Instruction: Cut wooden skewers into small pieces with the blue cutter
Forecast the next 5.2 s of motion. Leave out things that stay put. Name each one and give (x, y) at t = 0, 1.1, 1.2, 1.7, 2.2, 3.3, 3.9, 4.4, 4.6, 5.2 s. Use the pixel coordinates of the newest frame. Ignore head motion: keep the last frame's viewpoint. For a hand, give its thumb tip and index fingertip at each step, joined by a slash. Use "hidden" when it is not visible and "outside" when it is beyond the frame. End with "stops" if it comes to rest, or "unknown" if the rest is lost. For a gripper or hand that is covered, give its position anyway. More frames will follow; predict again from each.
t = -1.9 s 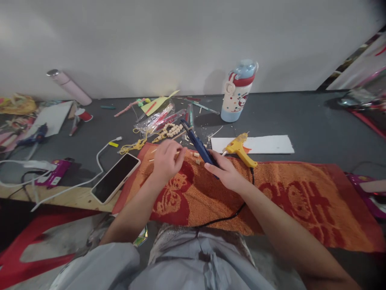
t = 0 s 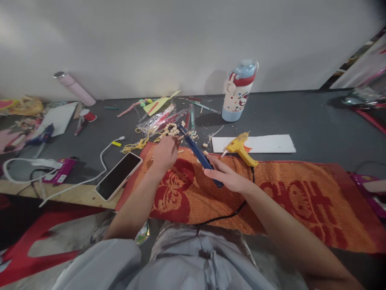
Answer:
right hand: (203, 170)/(197, 155) (203, 176)/(201, 153) (203, 178)/(200, 154) (203, 180)/(197, 158) (204, 179)/(195, 159) (204, 175)/(203, 151) (207, 175)/(204, 149) stops

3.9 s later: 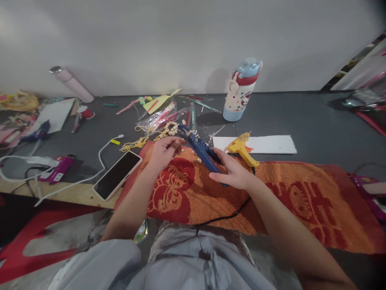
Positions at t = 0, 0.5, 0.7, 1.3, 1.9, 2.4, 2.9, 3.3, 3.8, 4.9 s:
left hand: (181, 139)/(184, 145) (180, 139)/(183, 144) (180, 141)/(183, 145) (179, 140)/(183, 143) (178, 141)/(182, 146) (177, 142)/(180, 149) (184, 143)/(181, 141) (207, 157)/(206, 152) (207, 158)/(205, 154) (202, 154)/(201, 148)
right hand: (208, 175)/(205, 149) (207, 174)/(205, 149) (207, 173)/(205, 149) (208, 173)/(206, 150) (208, 172)/(205, 151) (207, 168)/(203, 154) (207, 162)/(203, 155) (203, 166)/(198, 152) stops

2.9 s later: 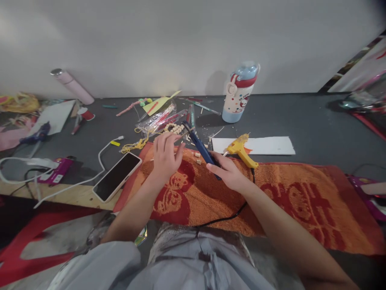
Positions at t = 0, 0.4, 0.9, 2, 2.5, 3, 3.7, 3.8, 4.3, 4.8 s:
wooden skewer: hidden (165, 146) (165, 146) (165, 146) (170, 144) (175, 142) stops
left hand: (183, 145)/(181, 143) (207, 159)/(206, 153) (207, 159)/(204, 155) (202, 155)/(201, 149) (179, 142)/(180, 139) (178, 142)/(179, 142) (176, 142)/(179, 146) stops
right hand: (206, 164)/(203, 157) (202, 168)/(197, 153) (201, 170)/(197, 153) (202, 170)/(199, 155) (202, 174)/(201, 156) (204, 180)/(199, 165) (201, 179)/(201, 157) (201, 178)/(202, 156) (203, 178)/(205, 151) (202, 176)/(202, 156)

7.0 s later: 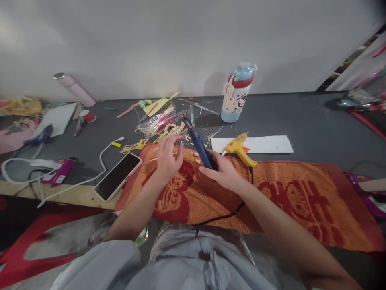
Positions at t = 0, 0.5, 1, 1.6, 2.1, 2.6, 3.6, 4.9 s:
blue cutter: (199, 147) (193, 152) (194, 152) (196, 154) (194, 154) (197, 154) (195, 151) (194, 149)
left hand: (183, 144)/(182, 138) (174, 144)/(178, 143) (175, 145)/(180, 145) (176, 144)/(180, 144) (177, 144)/(180, 143) (177, 143)/(180, 147) (175, 146)/(178, 152) (172, 146)/(180, 145)
right hand: (199, 168)/(200, 154) (195, 175)/(195, 158) (196, 176)/(194, 158) (200, 181)/(198, 154) (199, 182)/(199, 153) (202, 178)/(199, 153) (203, 176)/(203, 152) (203, 172)/(201, 155)

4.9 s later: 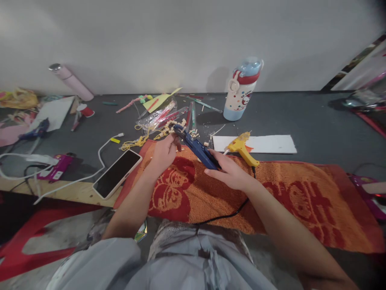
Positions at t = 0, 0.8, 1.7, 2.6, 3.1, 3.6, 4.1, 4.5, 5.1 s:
left hand: (173, 143)/(182, 142) (172, 145)/(180, 144) (175, 142)/(179, 145) (206, 153)/(205, 152) (205, 153)/(203, 154) (205, 155)/(202, 149) (174, 140)/(179, 145) (175, 140)/(180, 143) (177, 141)/(182, 140)

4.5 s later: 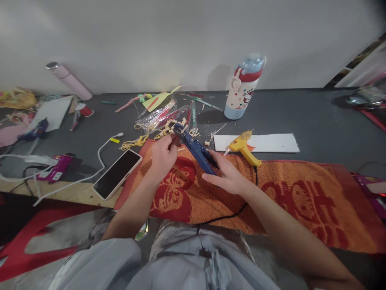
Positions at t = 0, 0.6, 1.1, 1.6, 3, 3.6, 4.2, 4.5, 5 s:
blue cutter: (195, 149) (196, 147) (196, 147) (197, 147) (196, 146) (196, 146) (204, 144) (201, 145) (197, 148)
left hand: (176, 140)/(181, 143) (178, 141)/(183, 140) (176, 140)/(182, 145) (176, 141)/(179, 150) (207, 154)/(204, 153) (207, 152)/(204, 152) (199, 143)/(197, 150) (184, 140)/(184, 135) (176, 141)/(179, 143)
right hand: (202, 176)/(202, 151) (205, 171)/(204, 151) (205, 171)/(203, 150) (205, 172)/(202, 151) (201, 168)/(196, 151) (201, 167)/(197, 152) (203, 165)/(203, 151) (203, 165)/(203, 153) (201, 172)/(201, 166)

